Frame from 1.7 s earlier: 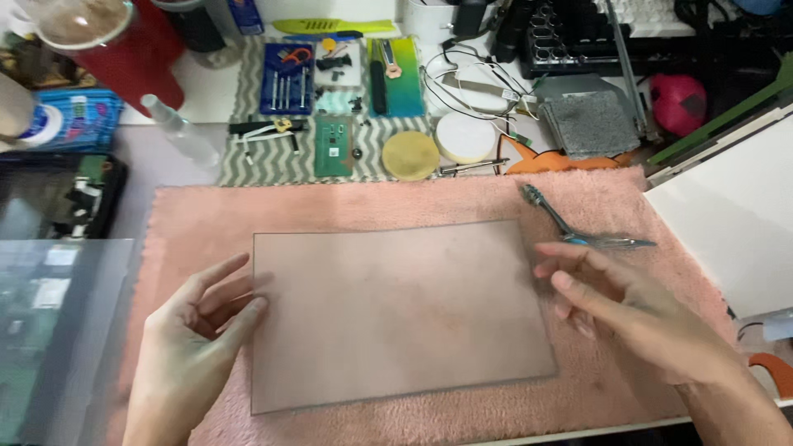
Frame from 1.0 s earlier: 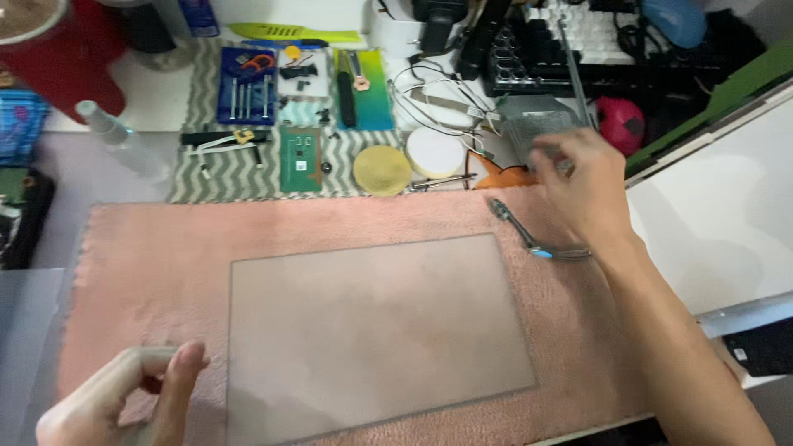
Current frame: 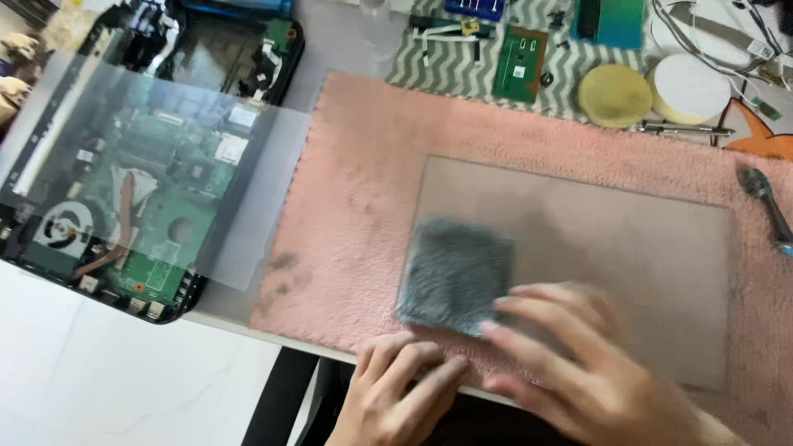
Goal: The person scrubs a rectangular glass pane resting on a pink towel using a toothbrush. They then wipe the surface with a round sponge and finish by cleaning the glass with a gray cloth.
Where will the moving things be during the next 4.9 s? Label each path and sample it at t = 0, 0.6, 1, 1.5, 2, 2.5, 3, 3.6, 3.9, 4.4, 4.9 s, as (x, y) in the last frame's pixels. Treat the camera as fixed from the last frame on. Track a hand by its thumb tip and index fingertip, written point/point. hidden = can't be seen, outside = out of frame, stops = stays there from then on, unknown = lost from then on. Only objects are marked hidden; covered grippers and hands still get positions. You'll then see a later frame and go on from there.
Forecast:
folded gray cloth: (456, 275) (423, 272) (420, 276) (404, 309) (408, 286) (417, 268) (417, 167) (465, 125) (482, 309) (490, 244) (503, 150)
left hand: (454, 376)/(459, 359) (422, 358)/(416, 343) (425, 363)/(420, 354) (418, 375)/(421, 359) (436, 391)/(432, 348) (440, 377)/(433, 337) (444, 349)/(434, 335) (455, 392)/(435, 328) (491, 418)/(459, 352) (500, 406)/(469, 333) (491, 392)/(468, 329)
right hand: (509, 377)/(496, 324) (435, 407)/(387, 292) (420, 328)/(389, 278) (443, 306)/(409, 272) (442, 355)/(393, 310) (453, 353)/(400, 310) (452, 245)/(411, 197) (484, 133)/(453, 108) (474, 412)/(440, 323) (474, 346)/(438, 271) (477, 221)/(455, 155)

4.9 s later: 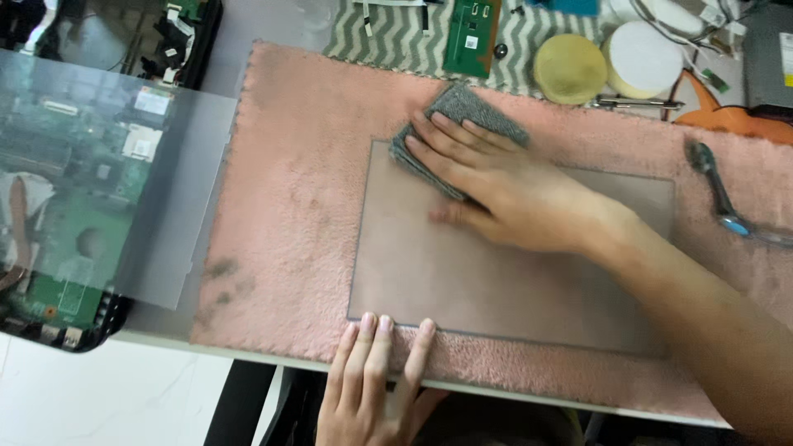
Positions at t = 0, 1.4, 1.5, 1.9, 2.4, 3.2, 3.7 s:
folded gray cloth: (456, 139) (479, 214) (484, 180) (484, 120) (486, 209) (478, 240) (523, 112)
left hand: (453, 388)/(429, 325) (456, 339)/(478, 323) (455, 344)/(477, 331) (437, 346)/(481, 321) (410, 370)/(447, 324) (439, 358)/(475, 320) (439, 346)/(474, 322)
right hand: (433, 212)/(408, 140) (468, 320)/(439, 230) (467, 287)/(441, 197) (466, 179)/(444, 123) (521, 266)/(504, 226) (495, 281)/(458, 241) (567, 104)/(536, 101)

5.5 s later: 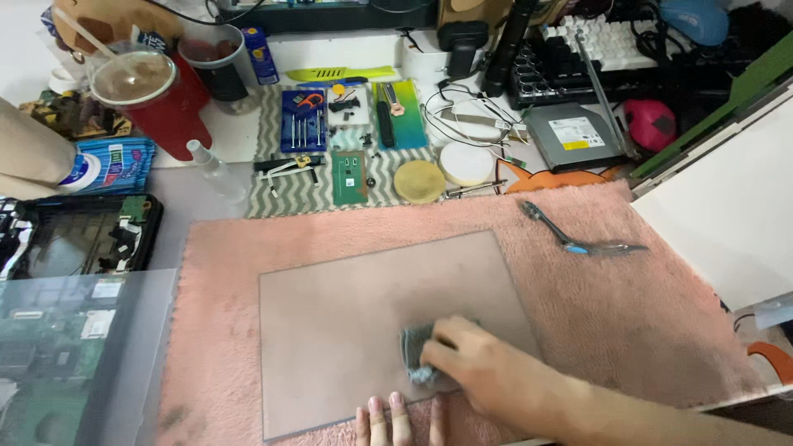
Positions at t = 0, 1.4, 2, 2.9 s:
folded gray cloth: (431, 349) (457, 369) (437, 229) (462, 281)
left hand: (429, 410)/(435, 403) (464, 428)/(474, 400) (459, 435)/(479, 391) (460, 432)/(477, 392)
right hand: (458, 374)/(434, 371) (461, 402)/(452, 395) (434, 245)/(432, 235) (476, 299)/(457, 288)

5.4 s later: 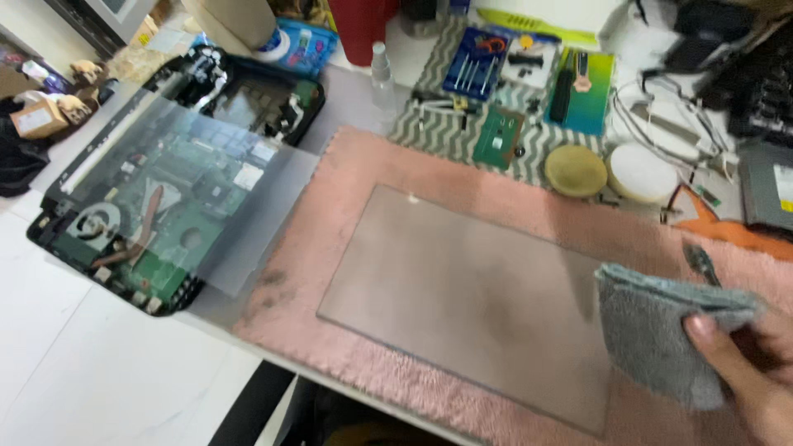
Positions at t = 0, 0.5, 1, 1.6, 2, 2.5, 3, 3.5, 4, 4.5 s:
folded gray cloth: (667, 334) (669, 331) (659, 300) (411, 223) (406, 187) (436, 211) (604, 268) (643, 293) (643, 291) (547, 261)
rectangular glass pane: (477, 310) (477, 310) (477, 310) (477, 310) (477, 310) (477, 310) (477, 310) (477, 310) (477, 310) (538, 300)
right hand: (693, 324)/(690, 303) (699, 318)/(687, 300) (686, 286)/(668, 284) (433, 202)/(434, 183) (402, 206)/(396, 198) (429, 226)/(428, 209) (591, 270)/(602, 259) (652, 256)/(659, 227) (625, 272)/(655, 237) (545, 242)/(555, 210)

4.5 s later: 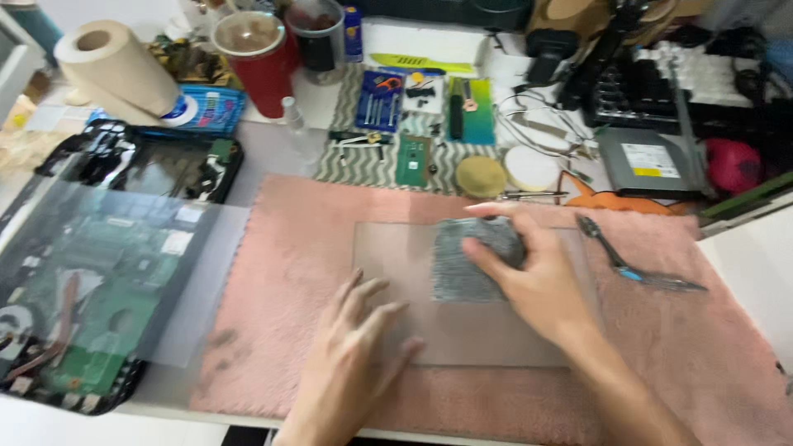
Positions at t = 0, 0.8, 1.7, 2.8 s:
folded gray cloth: (472, 259) (441, 264) (451, 282) (534, 299)
left hand: (417, 340)/(403, 307) (372, 327)/(365, 314) (374, 352)/(354, 269) (349, 320)/(353, 277)
right hand: (466, 243)/(469, 215) (448, 278)/(418, 243) (445, 271)/(429, 239) (523, 308)/(497, 270)

